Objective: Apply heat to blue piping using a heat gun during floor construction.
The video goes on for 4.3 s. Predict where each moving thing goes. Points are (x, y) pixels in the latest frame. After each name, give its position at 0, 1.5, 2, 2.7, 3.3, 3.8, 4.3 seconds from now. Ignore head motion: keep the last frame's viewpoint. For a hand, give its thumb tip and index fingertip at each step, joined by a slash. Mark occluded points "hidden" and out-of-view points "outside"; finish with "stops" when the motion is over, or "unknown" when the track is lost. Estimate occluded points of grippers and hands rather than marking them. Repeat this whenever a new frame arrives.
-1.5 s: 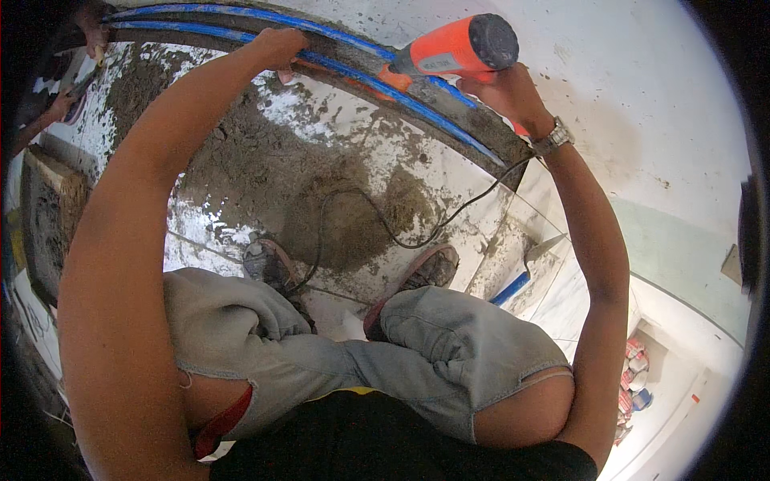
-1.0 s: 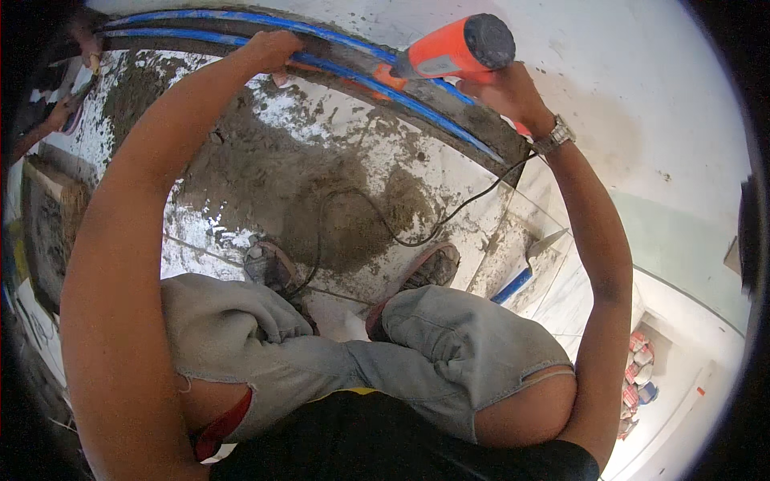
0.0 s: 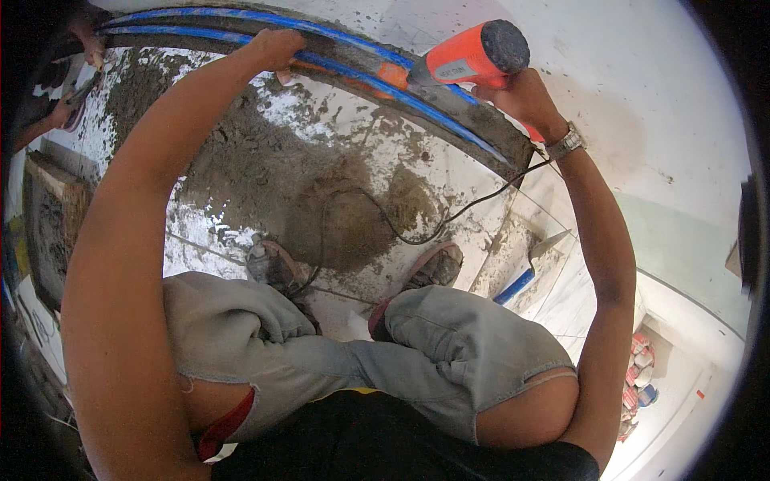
orange heat gun: (474, 59) (465, 48) (481, 57) (468, 45) (468, 40) (471, 43) (479, 49)
left hand: (283, 72)/(298, 45) (284, 74)/(303, 46) (296, 66)/(316, 37) (296, 65)/(305, 45) (299, 63)/(299, 50) stops
right hand: (479, 92)/(480, 70) (468, 79)/(473, 61) (489, 86)/(494, 74) (475, 76)/(475, 64) (471, 69)/(473, 59) (476, 74)/(480, 63) (483, 79)/(487, 72)

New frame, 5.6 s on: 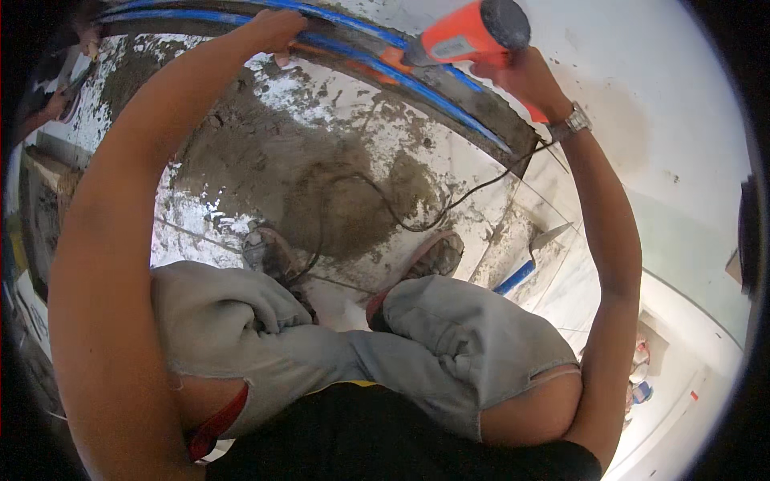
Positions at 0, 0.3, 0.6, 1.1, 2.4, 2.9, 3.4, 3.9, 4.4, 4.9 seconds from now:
orange heat gun: (474, 37) (471, 35) (477, 39) (474, 31) (458, 21) (468, 26) (480, 35) (487, 37) (446, 15) (463, 24)
left hand: (280, 49)/(304, 23) (271, 54)/(294, 23) (274, 56)/(296, 25) (271, 56)/(292, 25) (270, 54)/(290, 23) (271, 58)/(294, 25) (279, 52)/(302, 22) (296, 49)/(317, 25) (270, 49)/(287, 24) (278, 51)/(296, 25)
right hand: (479, 68)/(482, 51) (474, 63)/(479, 46) (474, 67)/(480, 49) (471, 57)/(477, 39) (464, 51)/(467, 36) (467, 54)/(475, 41) (478, 58)/(485, 48) (469, 57)/(478, 45) (452, 47)/(461, 33) (465, 52)/(472, 38)

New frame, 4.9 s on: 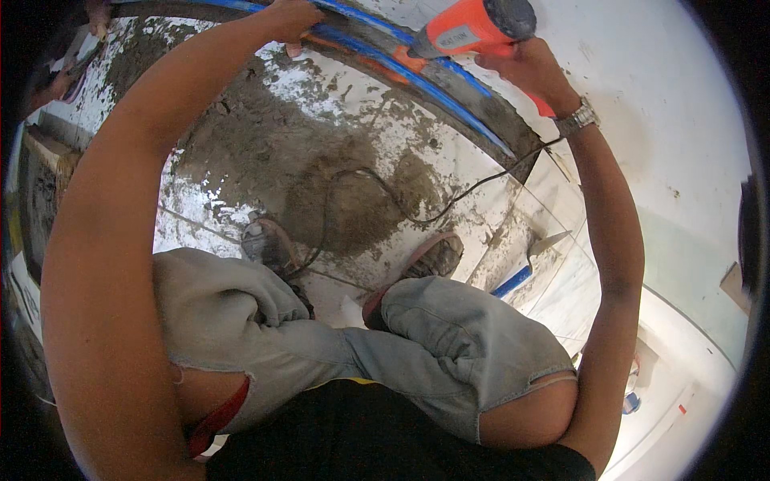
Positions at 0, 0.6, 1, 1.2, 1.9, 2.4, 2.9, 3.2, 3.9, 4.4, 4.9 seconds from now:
orange heat gun: (479, 30) (481, 37) (493, 46) (487, 42) (456, 25) (465, 32) (477, 34) (486, 47) (481, 38) stops
right hand: (479, 58)/(486, 44) (478, 61)/(482, 42) (495, 74)/(502, 55) (491, 71)/(496, 51) (464, 57)/(466, 32) (470, 59)/(472, 37) (482, 62)/(487, 49) (494, 76)/(489, 59) (488, 70)/(489, 50) stops

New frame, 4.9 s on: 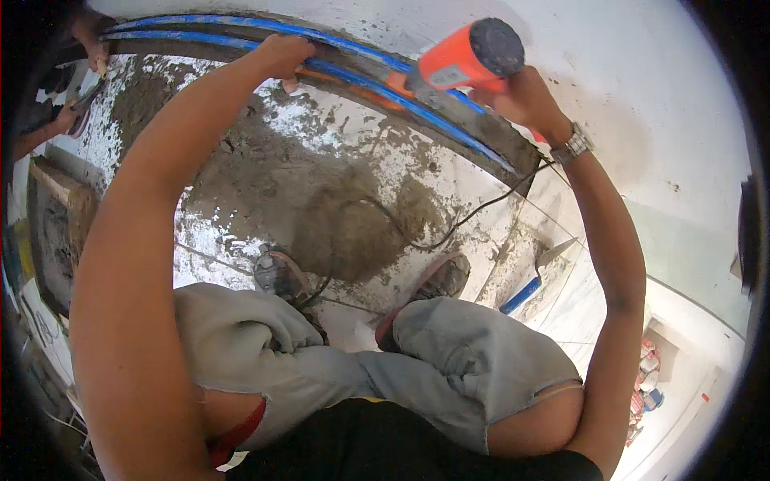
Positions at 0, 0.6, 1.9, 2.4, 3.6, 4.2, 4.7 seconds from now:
orange heat gun: (468, 63) (476, 66) (478, 69) (481, 71) (479, 68) (454, 55) (451, 46)
right hand: (478, 97)/(477, 74) (483, 100)/(483, 77) (487, 101)/(486, 79) (491, 100)/(490, 78) (487, 99)/(487, 82) (467, 88)/(465, 68) (460, 75)/(461, 59)

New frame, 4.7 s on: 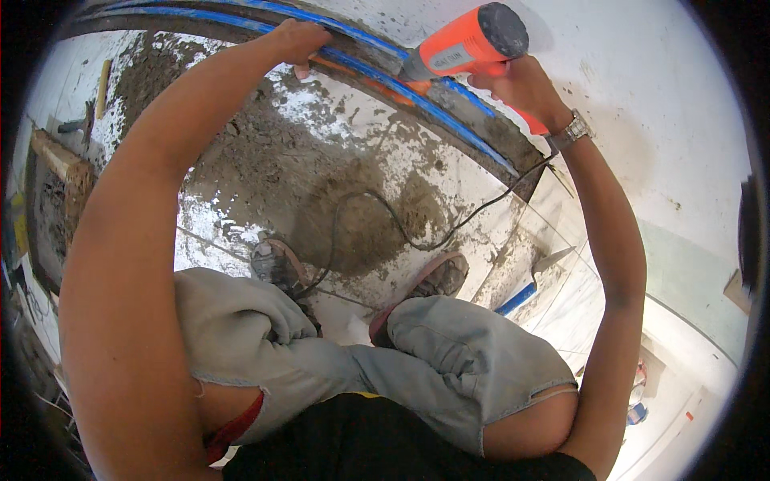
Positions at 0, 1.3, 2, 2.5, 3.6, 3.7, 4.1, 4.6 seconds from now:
orange heat gun: (470, 47) (486, 50) (493, 55) (483, 49) (421, 43) (418, 47) (406, 51) (409, 52)
right hand: (476, 77)/(479, 61) (489, 82)/(490, 71) (498, 87)/(503, 74) (489, 79)/(492, 65) (444, 70)/(465, 58) (436, 68)/(462, 54) (422, 73)/(447, 50) (426, 76)/(453, 54)

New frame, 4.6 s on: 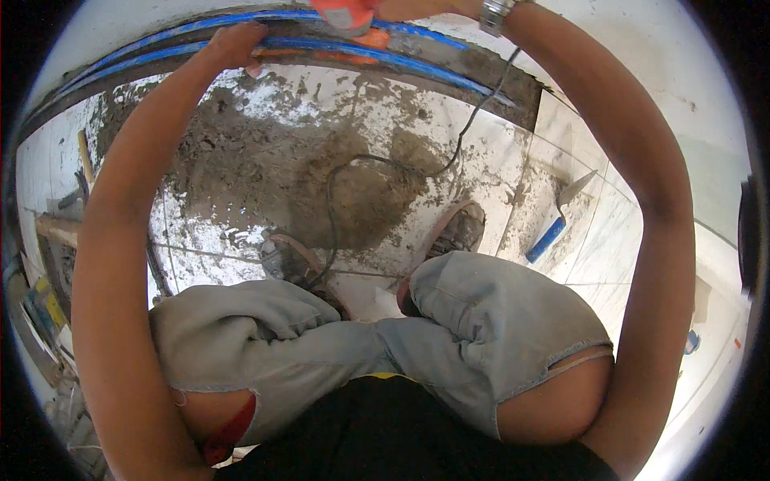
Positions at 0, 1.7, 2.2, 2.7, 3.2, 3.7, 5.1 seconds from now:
orange heat gun: (345, 11) (479, 26) (478, 25) (477, 23) (473, 21) (473, 17) (514, 81)
left hand: (249, 65)/(262, 29) (259, 68)/(270, 30) (259, 65)/(271, 28) (260, 65)/(271, 26) (260, 63)/(273, 28) (262, 68)/(276, 27) (262, 64)/(279, 25)
right hand: (370, 27)/outside (482, 55)/(485, 41) (480, 55)/(483, 36) (480, 55)/(482, 31) (481, 52)/(483, 34) (482, 48)/(487, 35) (540, 128)/(535, 89)

